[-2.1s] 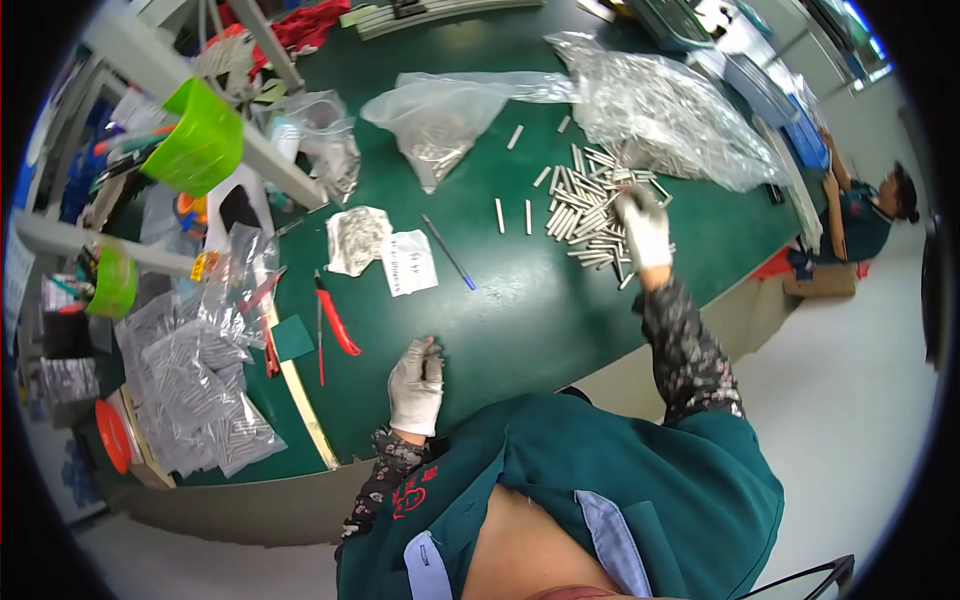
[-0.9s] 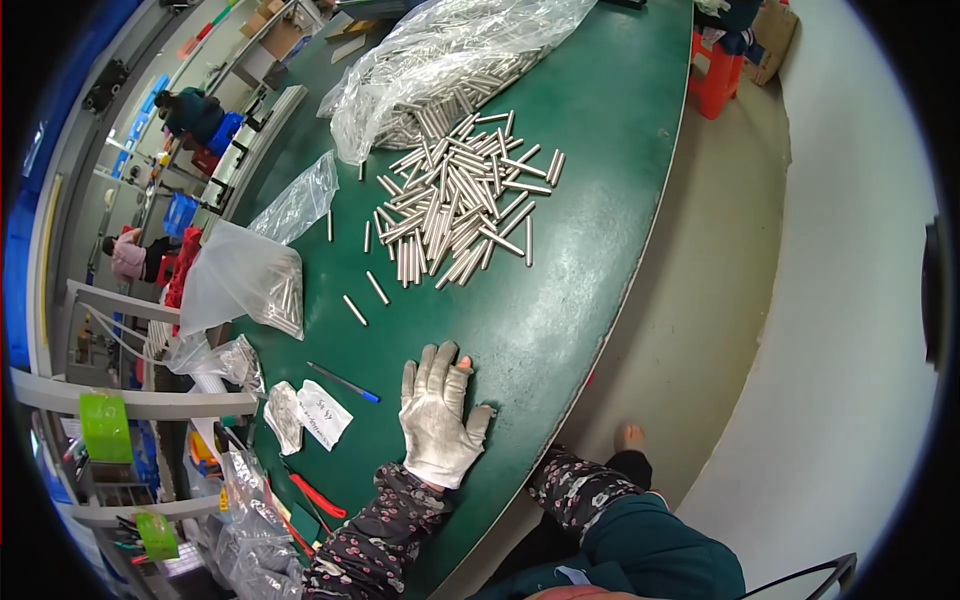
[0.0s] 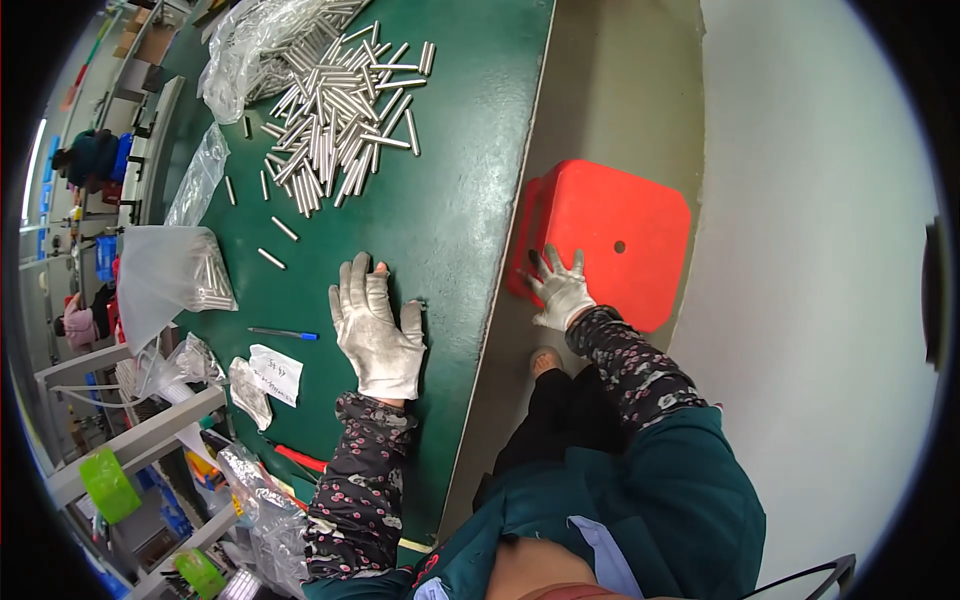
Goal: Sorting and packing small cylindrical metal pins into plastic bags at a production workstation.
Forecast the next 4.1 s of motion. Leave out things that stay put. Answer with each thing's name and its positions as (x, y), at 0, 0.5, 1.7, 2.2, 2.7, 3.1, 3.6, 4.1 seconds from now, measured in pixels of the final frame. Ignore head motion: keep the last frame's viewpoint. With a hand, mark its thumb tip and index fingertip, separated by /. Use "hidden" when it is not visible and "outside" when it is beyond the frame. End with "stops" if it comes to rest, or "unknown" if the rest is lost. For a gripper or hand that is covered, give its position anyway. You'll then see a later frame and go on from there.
red plastic stool: (612, 244) (644, 249) hidden hidden hidden hidden hidden hidden
right hand: (540, 315)/(531, 270) (605, 282)/(604, 249) (547, 149)/(537, 144) (469, 41)/(448, 36) (426, 110)/(410, 104) (425, 118)/(402, 109) (428, 129)/(416, 119) (424, 141)/(407, 130)

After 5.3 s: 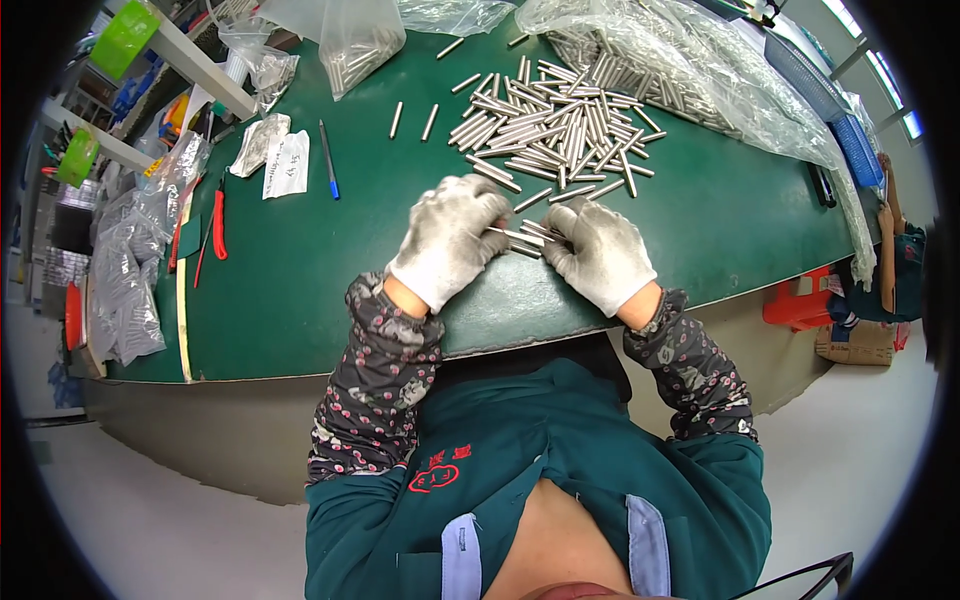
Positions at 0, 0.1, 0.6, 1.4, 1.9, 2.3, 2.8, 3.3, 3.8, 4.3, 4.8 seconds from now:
metal pin: hidden hidden hidden hidden hidden hidden hidden hidden hidden (468, 205) (425, 180)
handful of metal pins: hidden hidden (484, 253) (490, 256) (490, 256) (492, 256) (492, 258) (493, 257) (504, 258) (490, 258) (490, 258)
left hand: (496, 241)/(494, 225) (474, 239)/(469, 229) (494, 285)/(477, 204) (485, 186)/(491, 159) (465, 263)/(448, 262) (490, 300)/(497, 212) (492, 296)/(502, 215) (491, 274)/(499, 224) (506, 280)/(498, 232) (441, 168)/(457, 184) (440, 179)/(441, 171)
right hand: (552, 247)/(558, 230) (554, 246)/(561, 229) (524, 289)/(528, 209) (550, 218)/(546, 205) (557, 252)/(569, 241) (530, 297)/(527, 227) (522, 283)/(525, 226) (548, 262)/(548, 203) (610, 247)/(609, 220) (612, 239)/(612, 218) (619, 239)/(616, 223)

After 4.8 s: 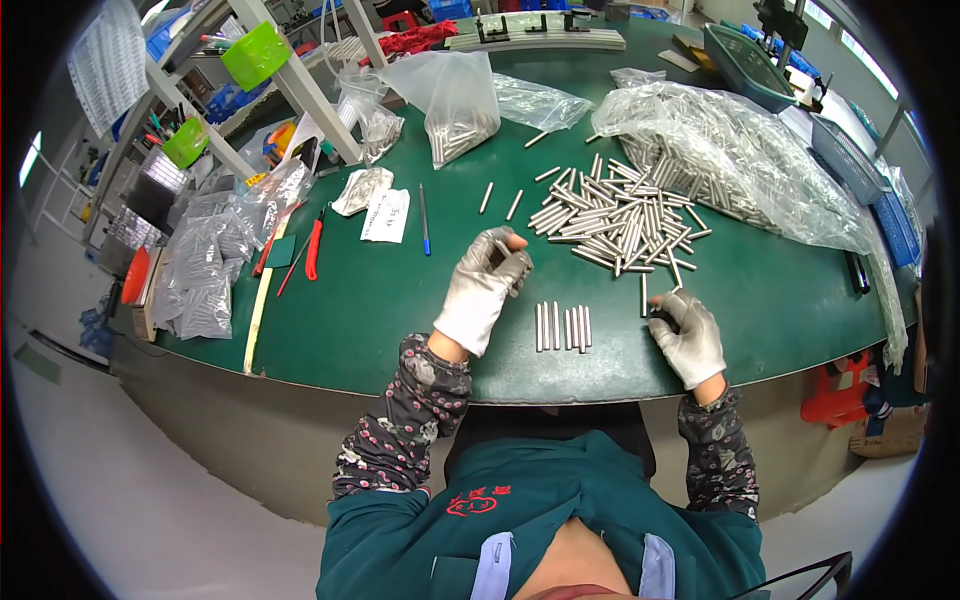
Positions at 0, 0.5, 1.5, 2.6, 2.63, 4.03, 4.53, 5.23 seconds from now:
metal pin: (506, 252) (440, 252) (343, 256) stops
handful of metal pins: (549, 327) (549, 327) (549, 327) (553, 327) (552, 327) (521, 323) (527, 318) hidden
left hand: (516, 253)/(517, 247) (496, 248)/(493, 231) (451, 294)/(447, 240) (518, 323)/(537, 289) (521, 327)/(538, 288) (512, 347)/(519, 289) (527, 330)/(497, 300) (478, 316)/(485, 289)
right hand: (660, 323)/(658, 308) (658, 321)/(658, 305) (632, 344)/(641, 306) (602, 320)/(590, 304) (601, 319)/(590, 306) (577, 347)/(582, 297) (578, 315)/(591, 283) (597, 336)/(606, 335)

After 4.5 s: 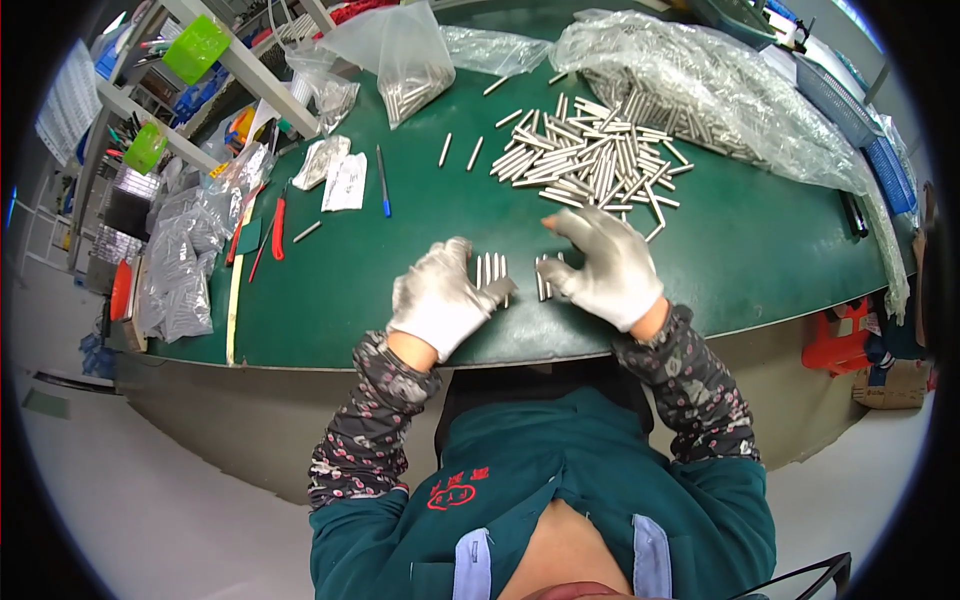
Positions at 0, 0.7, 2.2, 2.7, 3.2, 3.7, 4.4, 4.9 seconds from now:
clear zip bag: (495, 51) (495, 51) (475, 41) outside (360, 55) (341, 175) (258, 279) (301, 290)
left hand: (496, 286)/(461, 258) (444, 277)/(448, 248) (425, 183)/(439, 187) (430, 183)/(437, 189) (513, 251)/(523, 188) (523, 221)/(520, 179) (311, 241)/(283, 203) (330, 311)/(323, 272)
right hand: (547, 265)/(559, 230) (571, 287)/(581, 285) (536, 65)/(513, 57) outside (532, 116)/(411, 71) (533, 221)/(432, 195) (423, 357)/(327, 340) (389, 298)/(350, 248)

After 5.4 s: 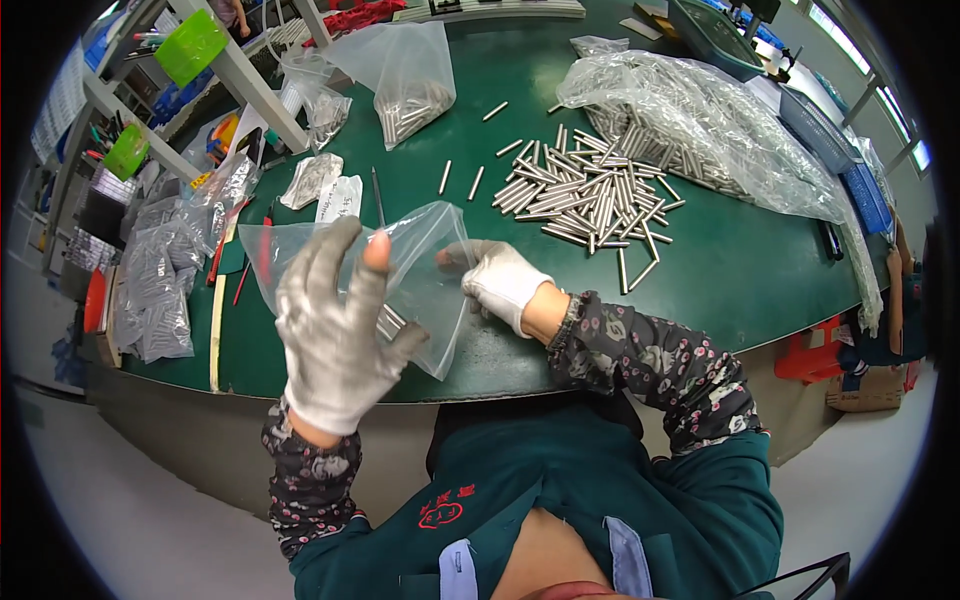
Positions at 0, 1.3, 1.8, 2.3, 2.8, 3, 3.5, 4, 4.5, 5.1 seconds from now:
metal pin: (444, 177) (446, 191) (455, 165) (433, 193) (433, 193) (417, 157) (388, 281) (417, 286) stops
metal pin: (475, 183) (449, 191) (455, 162) (471, 159) (441, 156) (419, 137) (407, 191) (395, 264) (392, 254) (396, 262)
metal pin: (495, 111) (495, 111) (495, 111) (495, 111) (495, 111) (495, 111) (495, 111) hidden hidden (472, 134)
left hand: (407, 322)/(412, 254) (384, 261)/(382, 245) (386, 252)/(383, 239) (388, 244)/(386, 231) (387, 247)/(385, 235) (388, 250)/(387, 239) (378, 240)/(373, 234) (379, 247)/(379, 243) (384, 253)/(384, 249) (388, 253)/(388, 250)
right hand: (465, 288)/(440, 269) (465, 179)/(460, 178) (460, 178)/(455, 177) (473, 165)/(465, 144) (451, 171)/(447, 164) (424, 153)/(430, 139) (407, 275)/(395, 256) (477, 132)/(467, 125) (512, 115)/(512, 115) (471, 154)/(477, 142)

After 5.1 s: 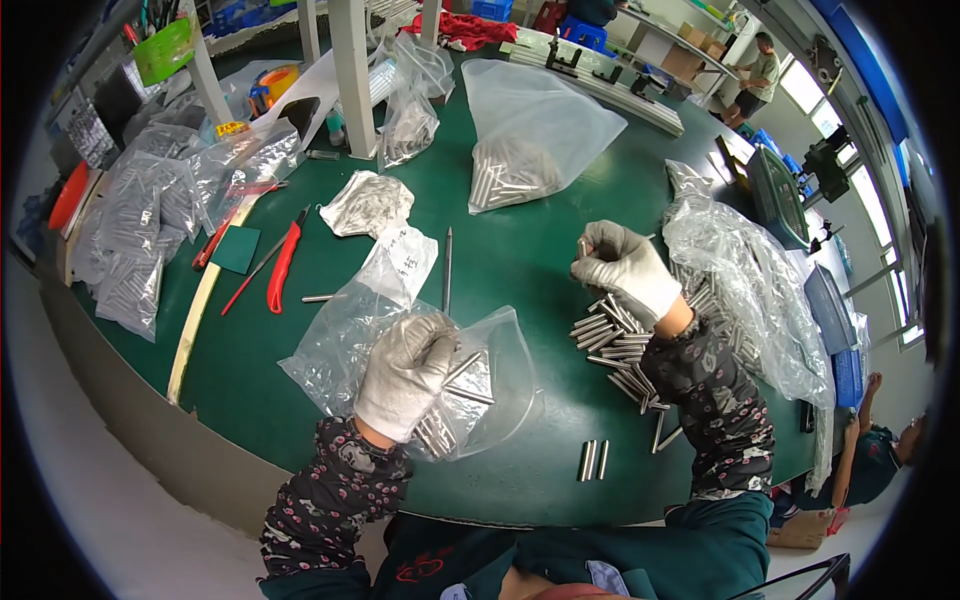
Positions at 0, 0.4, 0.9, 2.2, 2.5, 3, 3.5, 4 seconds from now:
frosted plastic bag of pins: (533, 133) (533, 133) (533, 133) (526, 164) (536, 161) (535, 147) (534, 150) (524, 179)
right hand: (573, 271)/(584, 261) (577, 285)/(586, 274) (597, 245)/(586, 237) (508, 214)/(494, 209) (531, 159)/(540, 159) (585, 131)/(598, 109) (579, 141)/(583, 125) (517, 195)/(503, 192)

